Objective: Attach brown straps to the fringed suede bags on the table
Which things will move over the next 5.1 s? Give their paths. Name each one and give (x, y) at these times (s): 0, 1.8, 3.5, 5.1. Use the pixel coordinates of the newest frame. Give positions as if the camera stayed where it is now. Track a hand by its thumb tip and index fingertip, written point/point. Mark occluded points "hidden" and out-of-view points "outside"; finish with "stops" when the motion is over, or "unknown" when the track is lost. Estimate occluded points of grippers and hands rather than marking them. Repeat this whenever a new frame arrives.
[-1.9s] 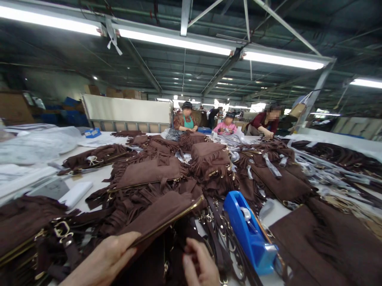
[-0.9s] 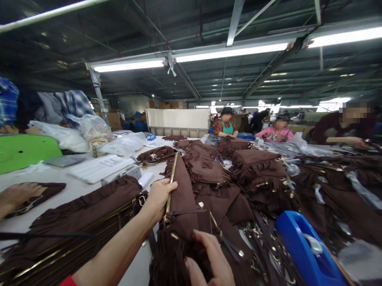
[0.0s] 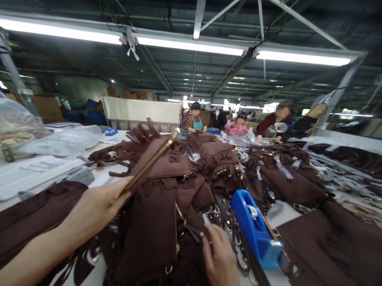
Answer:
brown fringed suede bag: (146, 163) (148, 227) (147, 223) hidden
brown strap with gold ring: hidden outside (222, 268) hidden
left hand: (129, 195)/(137, 183) outside/(216, 271) (193, 209)/(191, 215) unknown
right hand: (204, 239)/(202, 228) (202, 275)/(202, 280) (228, 273)/(220, 256) unknown

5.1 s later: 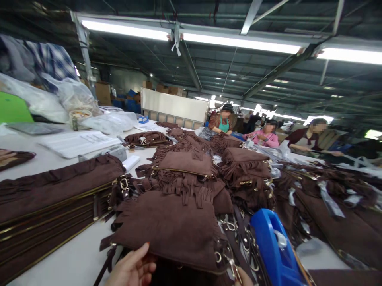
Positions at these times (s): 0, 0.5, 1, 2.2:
brown strap with gold ring: hidden hidden outside (226, 258)

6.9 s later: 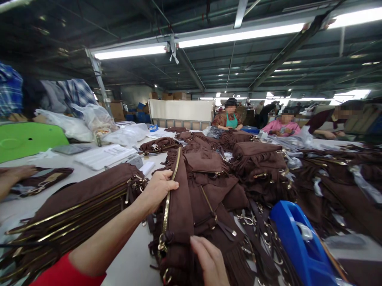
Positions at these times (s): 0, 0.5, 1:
brown fringed suede bag: (177, 211) (174, 194) (185, 179)
brown strap with gold ring: (167, 276) (170, 218) (172, 185)
left hand: (182, 189)/(184, 180) (184, 187)/(191, 184) (167, 147)/(160, 133)

